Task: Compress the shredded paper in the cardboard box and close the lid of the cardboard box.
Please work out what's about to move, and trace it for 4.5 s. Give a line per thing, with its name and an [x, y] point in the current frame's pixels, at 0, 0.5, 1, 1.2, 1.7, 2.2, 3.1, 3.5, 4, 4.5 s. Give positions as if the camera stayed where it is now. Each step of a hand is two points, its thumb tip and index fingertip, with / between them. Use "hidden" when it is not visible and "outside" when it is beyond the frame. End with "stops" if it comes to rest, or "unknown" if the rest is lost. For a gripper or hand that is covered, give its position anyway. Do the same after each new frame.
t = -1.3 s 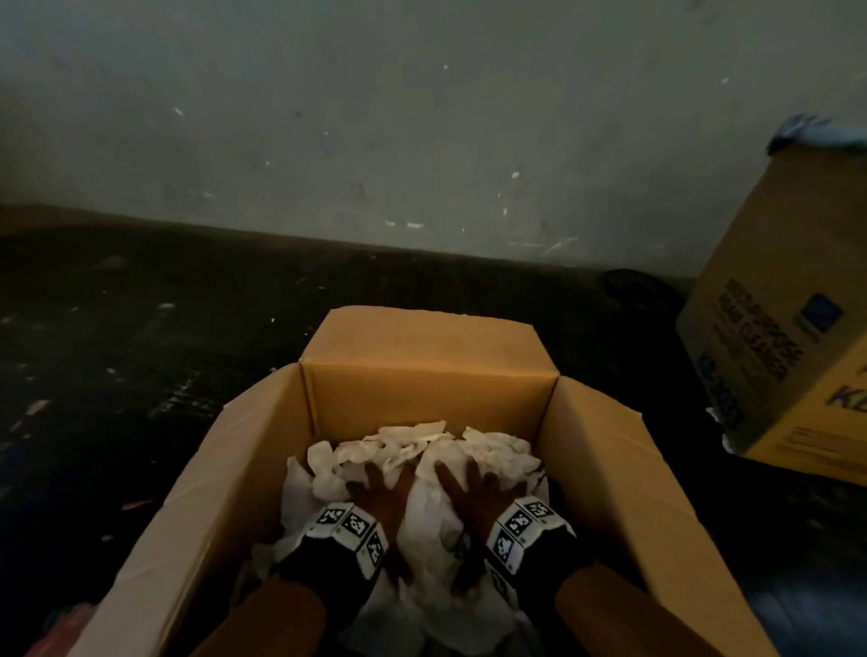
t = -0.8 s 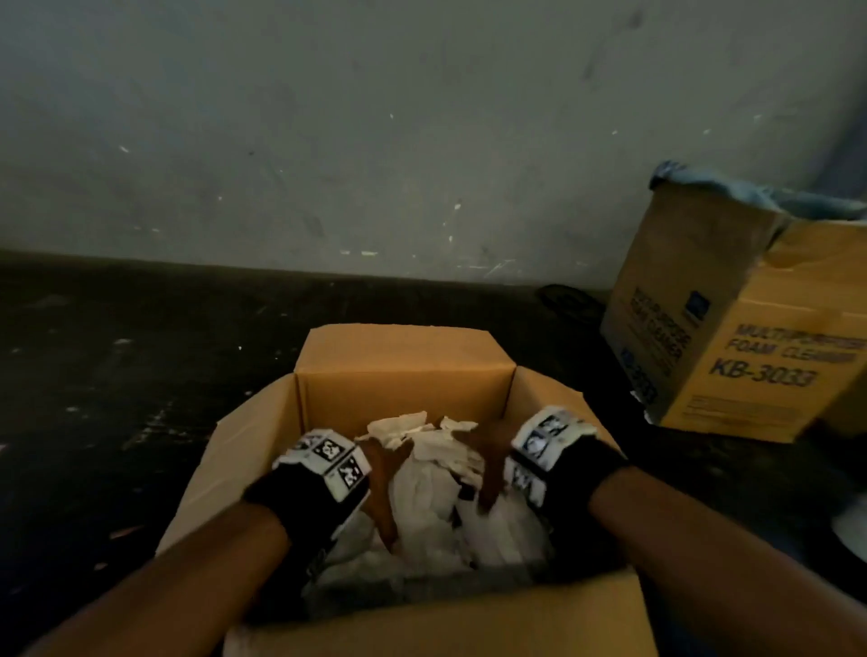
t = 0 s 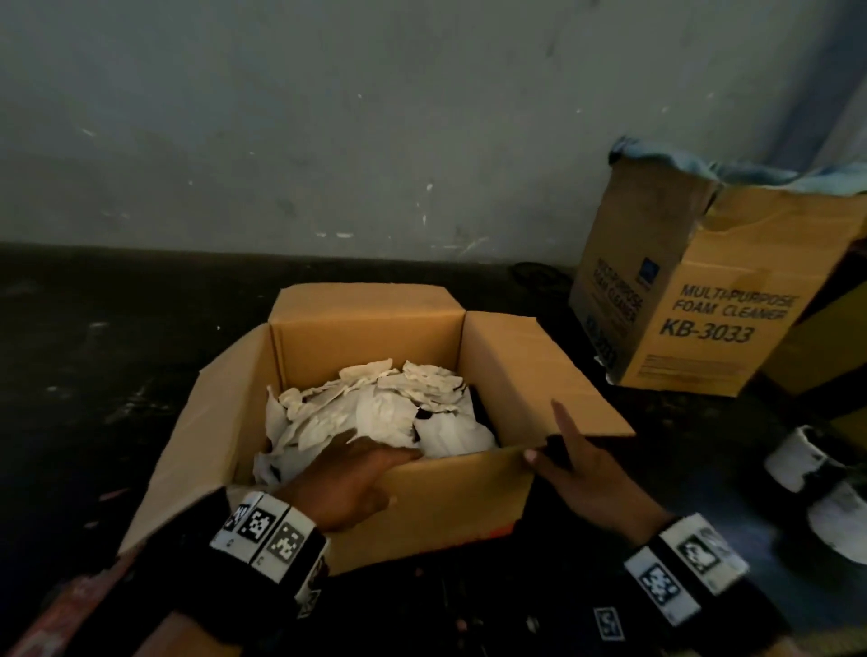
brown cardboard box with flaps: [377, 427] [366, 443] [390, 434] [406, 439] [398, 416] [396, 411] [399, 461] [407, 454] [387, 442] [398, 429]
left hand: [401, 491]/[429, 442] [242, 489]/[207, 451] [262, 439]/[160, 367] [311, 495]/[333, 456] [303, 424]/[321, 389] [308, 424]/[319, 383] [332, 523]/[345, 427] outside/[331, 554] [288, 521]/[354, 378] [313, 409]/[303, 345]
right hand: [523, 446]/[550, 396] [437, 434]/[451, 361] [393, 476]/[390, 490] [431, 532]/[397, 487] [460, 338]/[466, 308] [464, 309]/[496, 271] [426, 522]/[398, 420] outside/[356, 543] [433, 539]/[372, 383] [442, 401]/[449, 348]

